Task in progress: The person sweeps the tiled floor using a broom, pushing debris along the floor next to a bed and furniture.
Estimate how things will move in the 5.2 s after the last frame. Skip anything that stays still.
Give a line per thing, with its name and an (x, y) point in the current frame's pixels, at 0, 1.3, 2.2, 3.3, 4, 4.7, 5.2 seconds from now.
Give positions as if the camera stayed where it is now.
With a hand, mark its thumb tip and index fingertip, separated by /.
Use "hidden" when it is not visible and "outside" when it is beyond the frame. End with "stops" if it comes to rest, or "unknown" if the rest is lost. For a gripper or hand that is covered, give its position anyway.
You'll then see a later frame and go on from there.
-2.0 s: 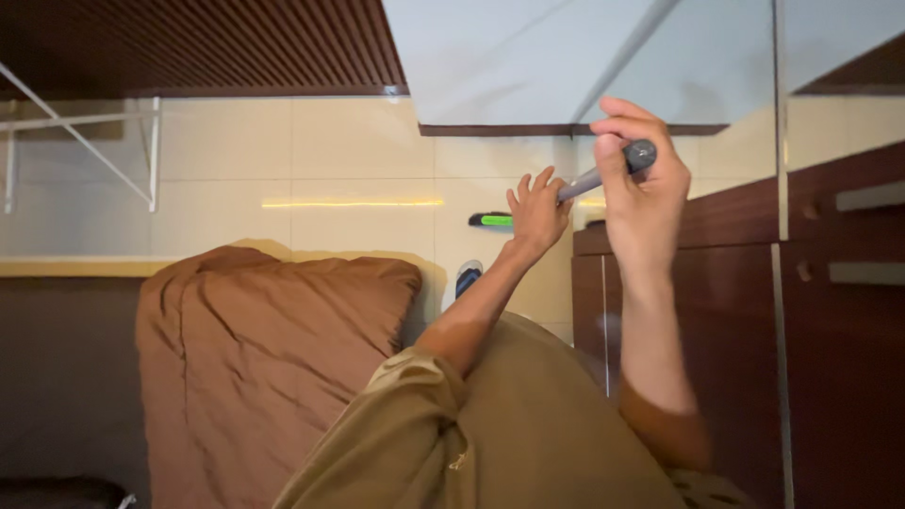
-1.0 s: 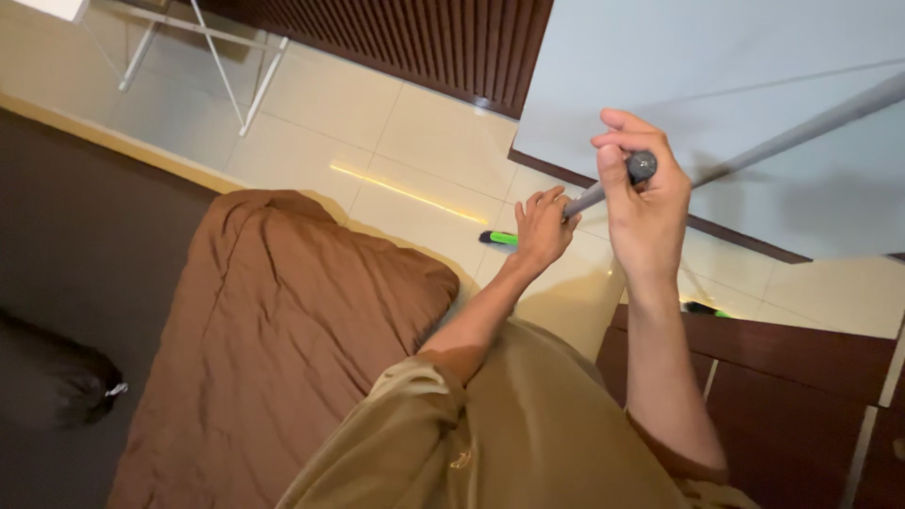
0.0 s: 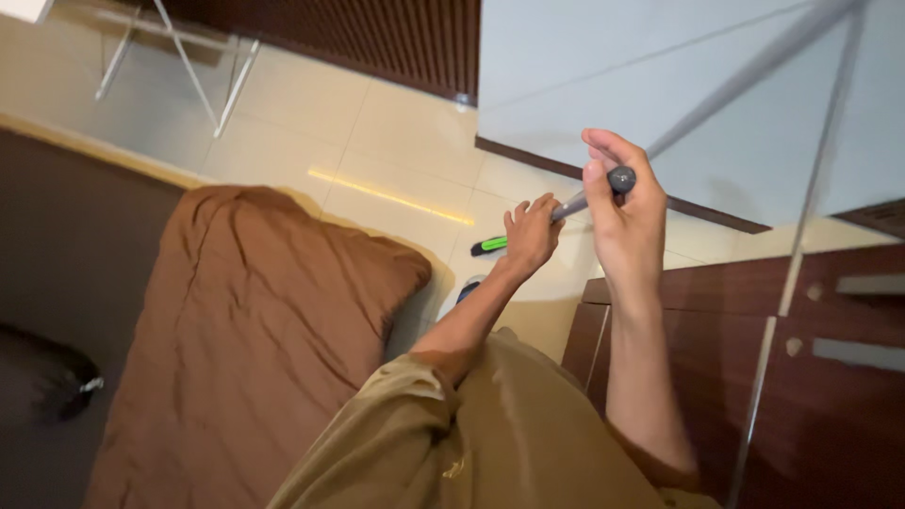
broom with gray handle and green head: (549, 218) (650, 280) (603, 283) (552, 295) (574, 374) (599, 432) (595, 455)
left hand: (560, 224)/(558, 208) (629, 274)/(639, 259) (594, 275)/(598, 259) (554, 292)/(562, 278) (576, 358)/(584, 343) (595, 408)/(601, 385) (599, 414)/(601, 388)
right hand: (591, 161)/(595, 135) (707, 328)/(719, 308) (665, 317)/(675, 294) (601, 353)/(619, 324) (633, 441)/(664, 407) outside/(667, 473) outside

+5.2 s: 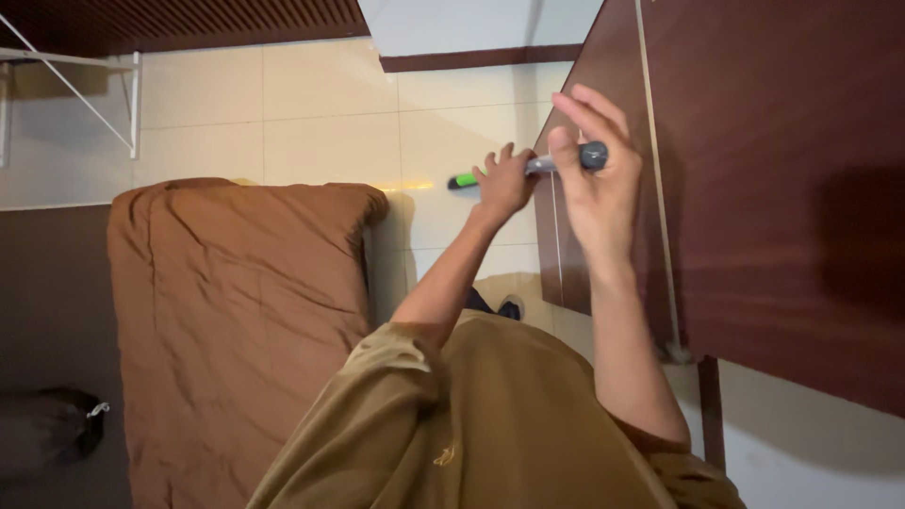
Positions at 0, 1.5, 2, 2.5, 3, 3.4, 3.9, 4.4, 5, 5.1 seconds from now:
broom with gray handle and green head: (523, 168) (473, 236) (461, 248) (470, 287) (497, 295) (554, 336) (564, 361) (598, 420) (538, 466) (508, 488)
left hand: (540, 180)/(534, 157) (496, 227)/(489, 214) (495, 238)/(487, 217) (498, 271)/(491, 255) (515, 275)/(510, 256) (557, 311)/(550, 292) (555, 322)/(546, 303) (588, 372)/(575, 353) (541, 400)/(529, 388) (516, 418)/(505, 408)
right hand: (554, 131)/(560, 103) (471, 206)/(484, 167) (441, 271)/(459, 217) (467, 320)/(476, 282) (518, 353)/(527, 302) (609, 384)/(607, 340) (636, 461)/(625, 393) outside/(656, 445) outside/(623, 505) outside

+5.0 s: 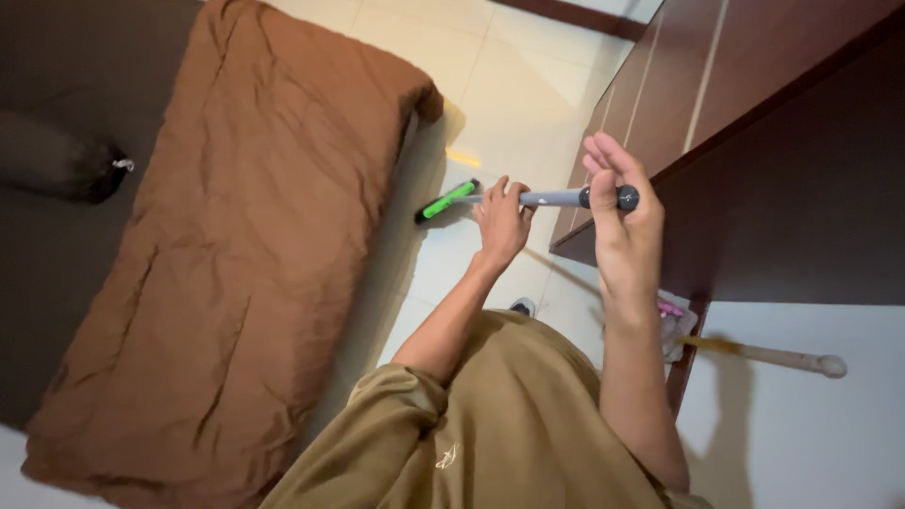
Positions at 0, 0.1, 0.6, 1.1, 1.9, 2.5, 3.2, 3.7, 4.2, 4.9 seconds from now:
broom with gray handle and green head: (518, 199) (483, 211) (398, 268) (394, 285) (507, 309) (733, 402) (712, 406) (767, 434) (734, 468) outside
left hand: (532, 207)/(526, 193) (503, 216)/(496, 203) (429, 266)/(428, 249) (425, 284)/(418, 269) (521, 312)/(522, 293) (708, 389)/(713, 366) (674, 381)/(683, 365) (726, 410)/(733, 389) (704, 433)/(724, 414) outside
right hand: (600, 172)/(599, 140) (556, 186)/(555, 154) (432, 261)/(437, 225) (413, 283)/(424, 247) (570, 335)/(598, 289) (843, 474)/(889, 420) outside outside outside outside

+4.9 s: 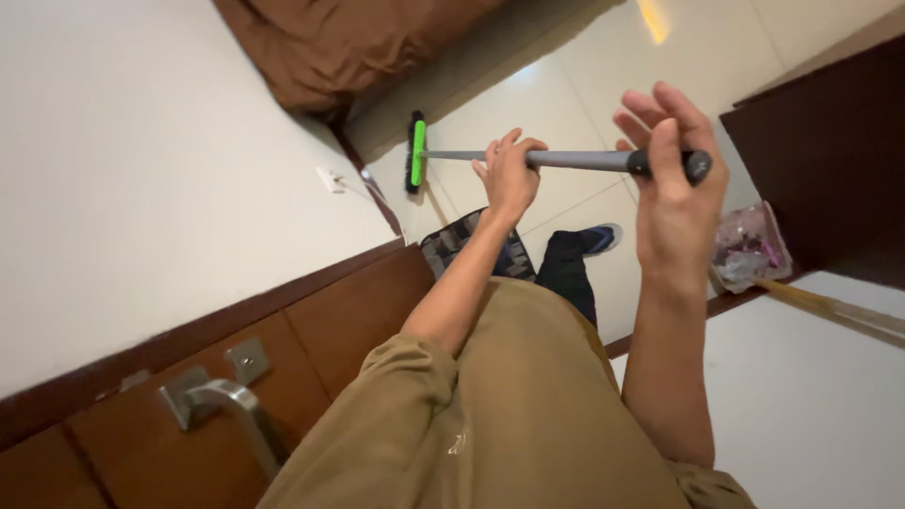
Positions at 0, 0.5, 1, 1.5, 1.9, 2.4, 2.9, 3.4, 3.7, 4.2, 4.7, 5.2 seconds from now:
broom with gray handle and green head: (527, 158) (523, 174) (530, 174) (417, 192) (468, 185) (455, 171) (459, 172) (547, 178) (509, 162) (549, 115) (743, 62) (535, 53)
left hand: (531, 165)/(545, 151) (544, 182)/(554, 166) (558, 177)/(578, 152) (449, 195)/(453, 168) (509, 183)/(516, 162) (490, 172)/(501, 142) (492, 177)/(493, 151) (573, 181)/(599, 158) (532, 168)/(553, 142) (554, 130)/(562, 105) (713, 97)/(750, 73) (534, 77)/(535, 46)
right hand: (667, 122)/(661, 90) (599, 152)/(626, 97) (600, 170)/(615, 115) (461, 160)/(460, 127) (450, 175)/(452, 123) (492, 162)/(512, 107) (483, 163)/(500, 128) (543, 186)/(562, 151) (602, 165)/(606, 125) (649, 72)/(654, 44) outside outside

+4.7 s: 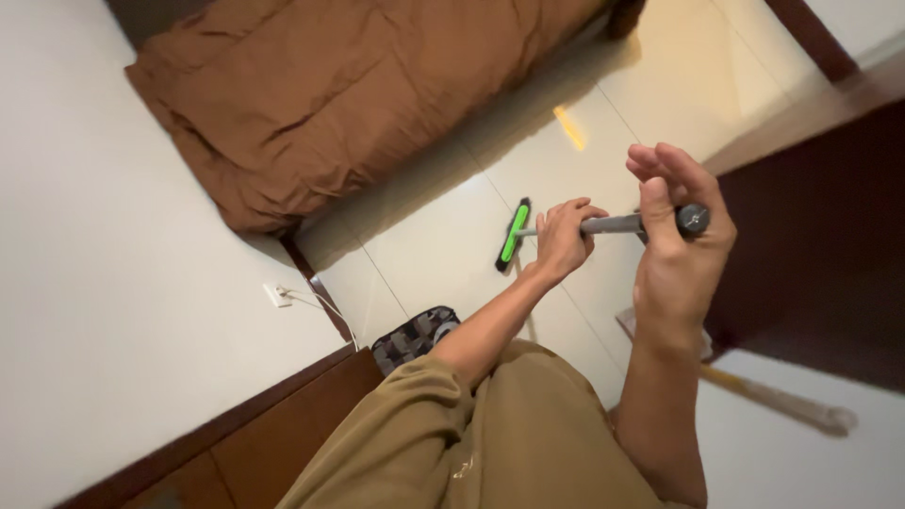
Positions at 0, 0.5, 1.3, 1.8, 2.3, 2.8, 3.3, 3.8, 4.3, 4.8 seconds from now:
broom with gray handle and green head: (581, 226) (436, 213) (575, 185) (553, 183) (647, 202) (582, 165) (536, 138) (635, 164) (666, 188) (777, 305)
left hand: (583, 235)/(605, 218) (448, 216)/(446, 194) (568, 192)/(574, 190) (544, 186)/(554, 177) (635, 211)/(652, 202) (580, 182)/(599, 158) (551, 157)/(553, 145) (626, 206)/(656, 196) (641, 220)/(668, 218) (732, 326)/(749, 323)
right hand: (651, 175)/(661, 145) (485, 154)/(477, 118) (618, 125)/(623, 81) (670, 135)/(667, 107) (759, 153)/(778, 119) (707, 115)/(714, 94) (599, 96)/(622, 76) (674, 104)/(715, 77) (825, 201)/(856, 203) outside

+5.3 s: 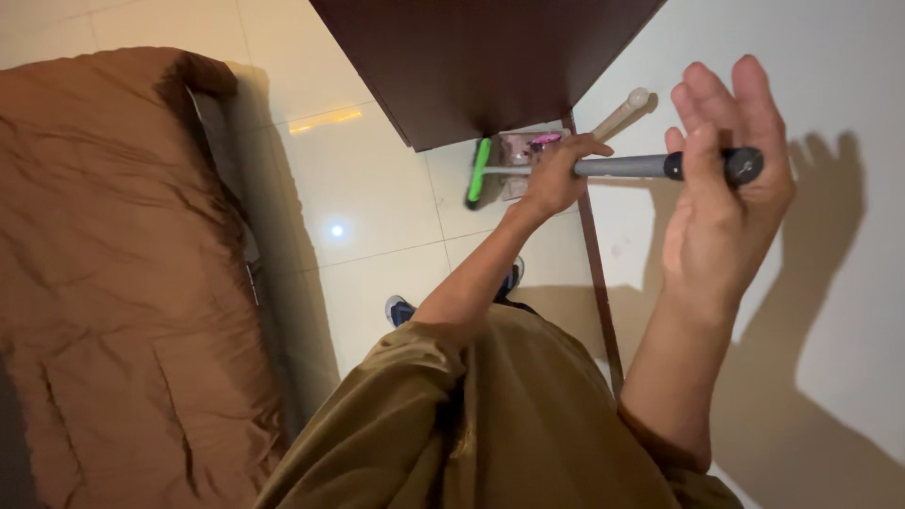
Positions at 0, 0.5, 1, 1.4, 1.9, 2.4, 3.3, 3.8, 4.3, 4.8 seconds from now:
broom with gray handle and green head: (574, 168) (565, 183) (551, 230) (478, 287) (498, 310) (651, 440) (723, 489) (673, 448) (718, 451) (629, 380)
left hand: (579, 174)/(608, 151) (565, 187)/(587, 177) (558, 224)/(581, 222) (488, 275)/(516, 270) (511, 290)/(535, 288) (649, 414)/(660, 394) (694, 431)/(714, 418) (640, 397)/(660, 391) (682, 395)/(702, 385) (618, 340)/(632, 329)
right hand: (702, 130)/(749, 72) (668, 158)/(702, 109) (659, 221)/(668, 184) (514, 312)/(530, 277) (577, 389)/(584, 342) outside/(722, 465) outside outside outside (756, 480)/(747, 420)

